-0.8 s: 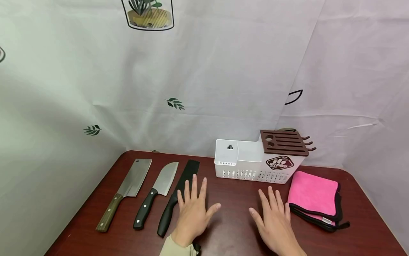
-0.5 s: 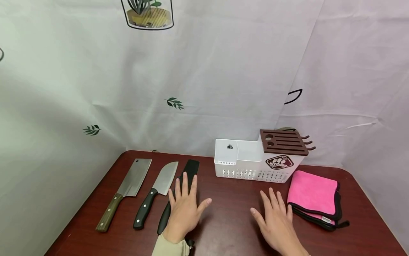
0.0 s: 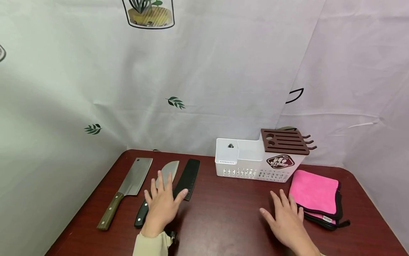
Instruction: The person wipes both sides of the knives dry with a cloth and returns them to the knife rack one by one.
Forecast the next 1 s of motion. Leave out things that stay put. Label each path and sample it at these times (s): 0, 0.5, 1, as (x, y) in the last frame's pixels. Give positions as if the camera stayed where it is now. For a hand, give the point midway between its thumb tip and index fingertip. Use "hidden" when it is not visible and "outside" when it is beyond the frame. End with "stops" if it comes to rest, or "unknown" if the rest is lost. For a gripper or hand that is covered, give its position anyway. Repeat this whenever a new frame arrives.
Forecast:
left hand: (174, 183) (154, 183) (141, 187)
right hand: (264, 203) (275, 200) (281, 200)

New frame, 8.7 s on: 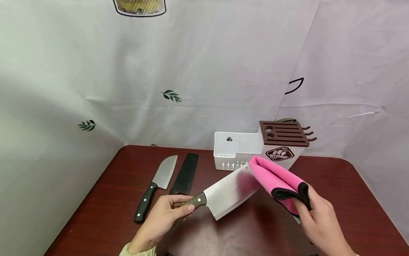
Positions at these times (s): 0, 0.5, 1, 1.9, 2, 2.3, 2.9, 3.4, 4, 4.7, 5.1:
steel cleaver with wooden handle: (221, 196) (225, 199) (223, 198) (243, 180) (243, 180) (242, 180) (240, 179) (243, 178) (218, 191) (224, 194) (226, 194)
pink cloth with black trim: (280, 181) (258, 188) (254, 187) (234, 201) (234, 201) (231, 201) (226, 205) (231, 201) (239, 195) (255, 188) (258, 187)
left hand: (191, 207) (198, 212) (197, 209) (197, 205) (197, 205) (196, 204) (197, 203) (197, 204) stops
right hand: (293, 193) (267, 192) (245, 196) (220, 214) (219, 217) (216, 216) (213, 219) (221, 214) (229, 207) (246, 197) (250, 196)

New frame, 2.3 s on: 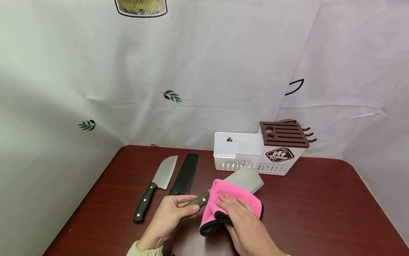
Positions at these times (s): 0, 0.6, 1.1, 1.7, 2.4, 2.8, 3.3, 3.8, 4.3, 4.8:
steel cleaver with wooden handle: (242, 181) (240, 180) (243, 179) (218, 191) (224, 194) (226, 195) (224, 193) (219, 194) (215, 194) (243, 180)
pink cloth with black trim: (231, 201) (226, 205) (231, 201) (239, 195) (255, 189) (258, 188) (254, 188) (246, 193) (240, 198) (236, 202)
right hand: (216, 216) (213, 220) (221, 214) (229, 207) (246, 197) (250, 196) (244, 198) (237, 206) (230, 211) (220, 213)

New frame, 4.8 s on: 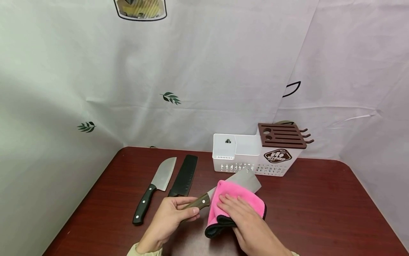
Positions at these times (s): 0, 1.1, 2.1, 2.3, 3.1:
steel cleaver with wooden handle: (242, 181) (237, 184) (240, 183) (242, 181) (220, 195)
pink cloth with black trim: (235, 203) (231, 207) (234, 206) (235, 204) (246, 194)
right hand: (219, 214) (215, 220) (222, 220) (223, 218) (237, 205)

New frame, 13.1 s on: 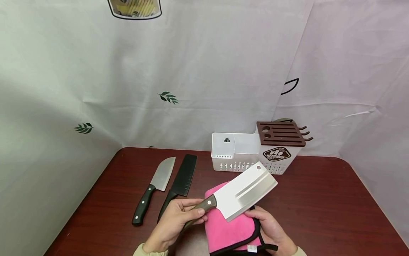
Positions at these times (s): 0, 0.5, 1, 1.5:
pink cloth with black trim: (232, 225) (232, 224) (238, 221) (245, 215)
right hand: (240, 211) (241, 211) (247, 205) (255, 200)

